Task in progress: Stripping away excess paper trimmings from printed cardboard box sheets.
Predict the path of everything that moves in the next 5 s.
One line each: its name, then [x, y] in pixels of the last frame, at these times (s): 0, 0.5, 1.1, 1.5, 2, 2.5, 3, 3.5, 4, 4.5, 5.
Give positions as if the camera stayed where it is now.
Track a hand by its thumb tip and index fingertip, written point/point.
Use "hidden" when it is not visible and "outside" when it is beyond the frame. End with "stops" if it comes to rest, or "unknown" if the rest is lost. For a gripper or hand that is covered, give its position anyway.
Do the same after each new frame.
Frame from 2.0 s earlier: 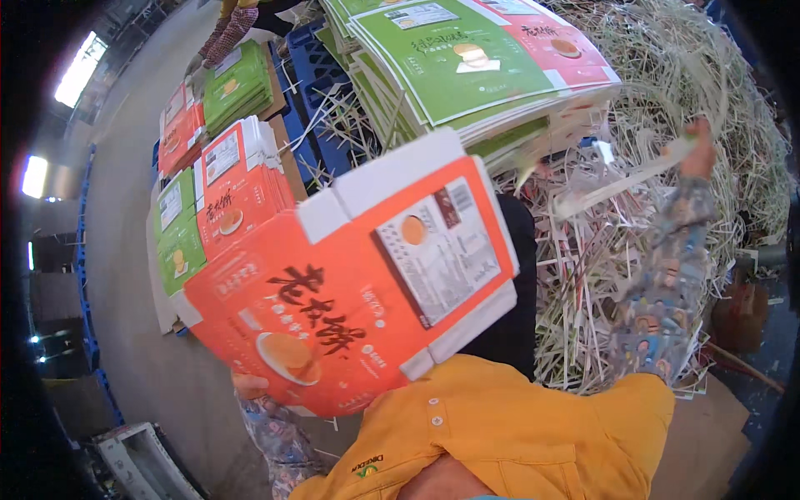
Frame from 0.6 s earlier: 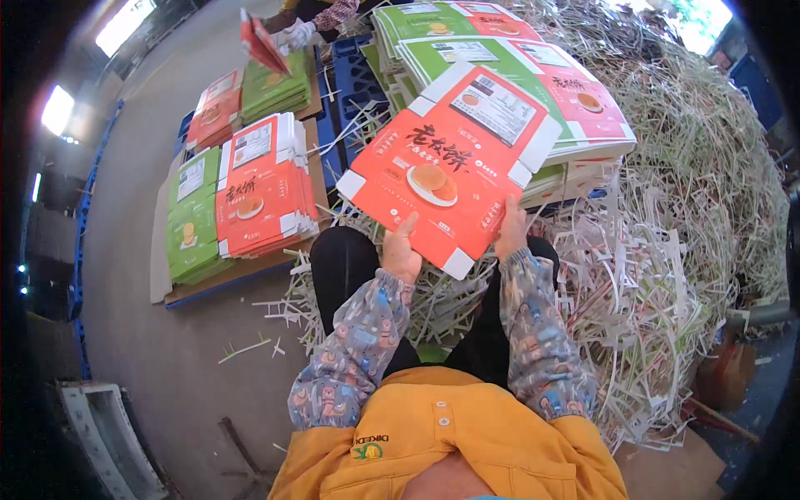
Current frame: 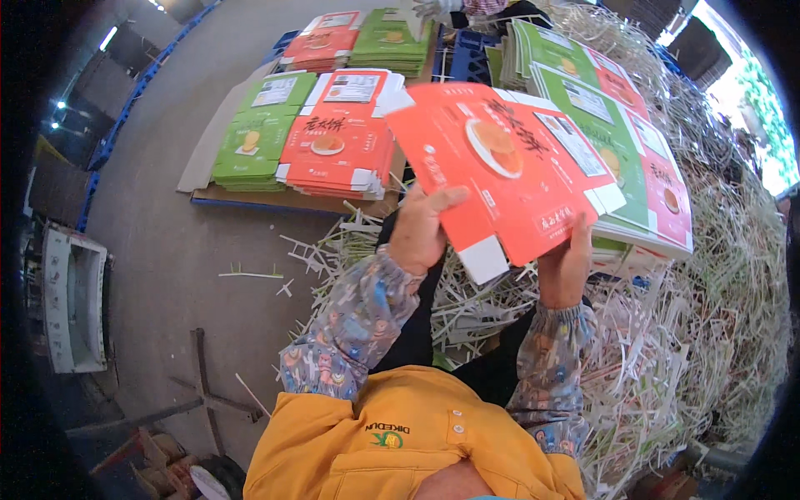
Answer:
red printed box blanks: [512, 162] [333, 53] [335, 130] [359, 130] [348, 123] stops
left hand: [464, 191]/[465, 171] [306, 42]/[304, 34] [331, 169]/[331, 167] [336, 170]/[330, 169] [422, 135]/[427, 129] [554, 207]/[557, 198] [554, 198]/[558, 189] [558, 187]/[565, 182] [557, 218]/[562, 211] [564, 213]/[572, 207] [552, 212]/[555, 208]
right hand: [586, 215]/[576, 202] [501, 241]/[493, 247] [494, 272]/[490, 277] [480, 276]/[478, 281] [569, 243]/[564, 241] [590, 213]/[584, 210] [602, 201]/[600, 207] [598, 201]/[593, 205] [608, 224]/[607, 228] [612, 217]/[606, 220] [600, 215]/[597, 219]

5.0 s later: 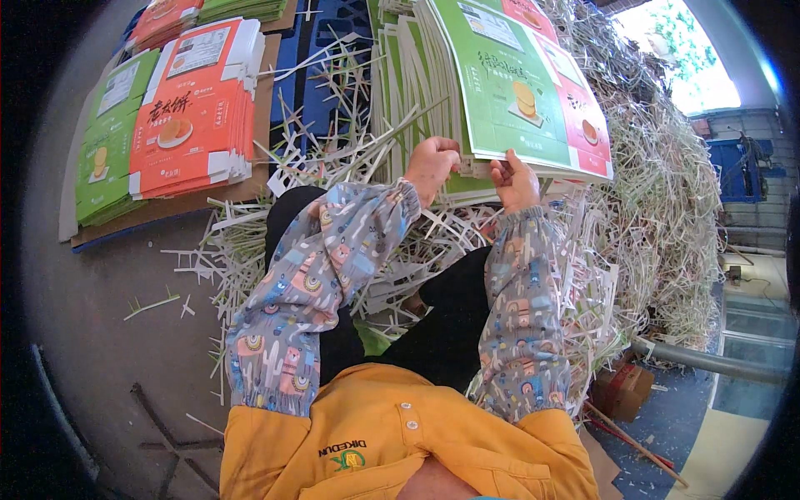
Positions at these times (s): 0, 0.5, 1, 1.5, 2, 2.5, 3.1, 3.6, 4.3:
green printed box sheets: [510, 75] [512, 76] [511, 72] [519, 78] [516, 76] [511, 104] [490, 148] [506, 154] [518, 163]
red printed box blanks: [580, 107] [580, 108] [579, 106] [584, 107] [581, 105] [580, 116] [585, 144] [598, 160] [607, 173]
white and green edge trimming: hidden hidden hidden hidden hidden hidden [504, 259] [499, 262] [497, 275]
white and green edge trimming: hidden hidden hidden hidden hidden hidden [411, 176] [419, 180] [425, 186]
left hand: [457, 157]/[458, 150] [468, 154]/[474, 144] [464, 149]/[472, 135] [467, 177]/[472, 165] [478, 164]/[489, 153] [444, 124]/[461, 136] [460, 197]/[460, 187] [466, 217]/[463, 201] [469, 210]/[468, 194]
right hand: [513, 151]/[509, 155] [519, 152]/[509, 155] [521, 143]/[520, 155] [518, 153]/[517, 164] [537, 147]/[529, 151] [548, 193]/[543, 186] [520, 239]/[507, 224] [530, 245]/[510, 238] [539, 265]/[526, 263]

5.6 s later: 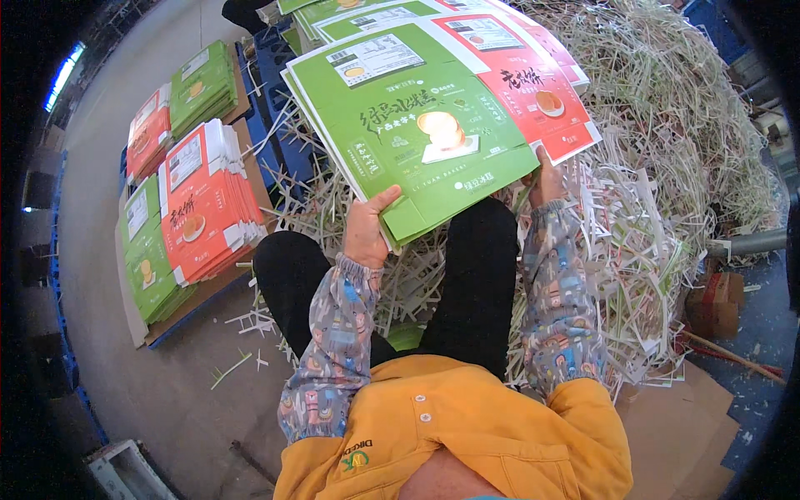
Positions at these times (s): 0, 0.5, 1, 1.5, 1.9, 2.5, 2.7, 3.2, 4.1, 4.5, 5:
green printed box sheets: [406, 119] [410, 110] [412, 119] [420, 116] [431, 109] [421, 120] [423, 120] [440, 108] [453, 122] [457, 141] [412, 136]
red printed box blanks: [525, 82] [522, 84] [519, 85] [519, 82] [518, 66] [511, 66] [511, 68] [507, 57] [515, 56] [511, 60] [505, 71]
white and green edge trimming: [350, 175] [356, 172] [369, 186] [369, 204] [309, 166] hidden hidden hidden hidden hidden hidden
branched white and green trimming: hidden hidden hidden [302, 114] [306, 119] [307, 125] [308, 125] [267, 170] [230, 218] stops
long white paper trimming: hidden hidden hidden hidden hidden [328, 48] [329, 50] [325, 55] [330, 55] [318, 66] hidden
left hand: [399, 187]/[400, 170] [397, 178]/[401, 167] [394, 200]/[412, 194] [392, 242]/[399, 248] [268, 197]/[266, 198] [361, 143]/[368, 149] [361, 141]/[369, 144] [261, 208]/[258, 202] [303, 81]/[299, 89] [273, 91]/[261, 96] [388, 177]/[397, 168]
right hand: [543, 149]/[536, 150] [546, 161]/[554, 161] [486, 161]/[476, 153] [495, 156]/[492, 148] [520, 141]/[515, 133] [508, 163]/[502, 157] [511, 163]/[505, 157] [543, 149]/[527, 143] [541, 173]/[539, 161] [558, 180]/[543, 172] [511, 201]/[504, 190]

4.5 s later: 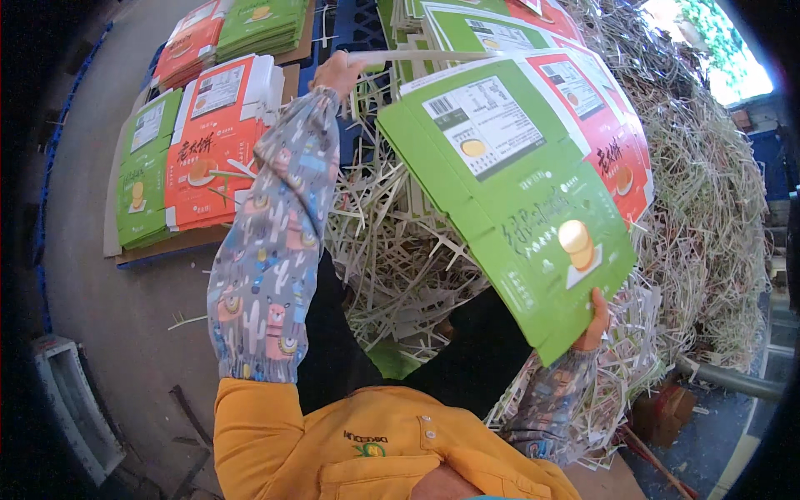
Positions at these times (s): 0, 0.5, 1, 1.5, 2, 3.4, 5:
green printed box sheets: [525, 206] [498, 196] [481, 198] [475, 195] [466, 188] [492, 226] [590, 235]
red printed box blanks: [606, 147] [609, 174] [609, 181] [624, 196] [614, 184] [654, 221] [654, 221]
left hand: [359, 58]/[341, 57] [464, 238]/[471, 226] [447, 236]/[448, 216] [431, 234]/[431, 212] [427, 237]/[427, 215] [369, 248]/[377, 204] [501, 236]/[509, 217]
right hand: [599, 292]/[587, 274] [554, 296]/[549, 278] [601, 256]/[585, 249] [597, 226]/[590, 225] [552, 139]/[564, 122] [640, 227]/[604, 210] [691, 213]/[681, 165]

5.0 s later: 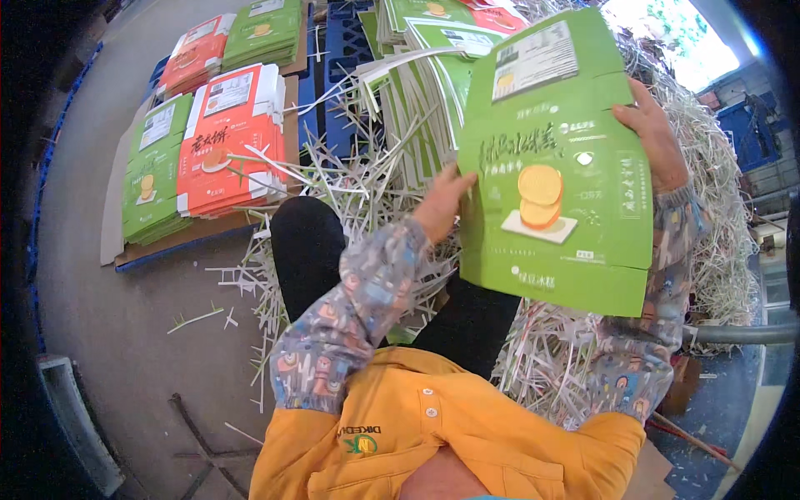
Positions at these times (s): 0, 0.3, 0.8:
green printed box sheets: [548, 156] [489, 152] [467, 154]
left hand: [478, 176]/[483, 166] [356, 166]/[350, 170] [420, 207]/[413, 194]
right hand: [616, 111]/[602, 86] [562, 160]/[562, 147] [525, 184]/[531, 175]

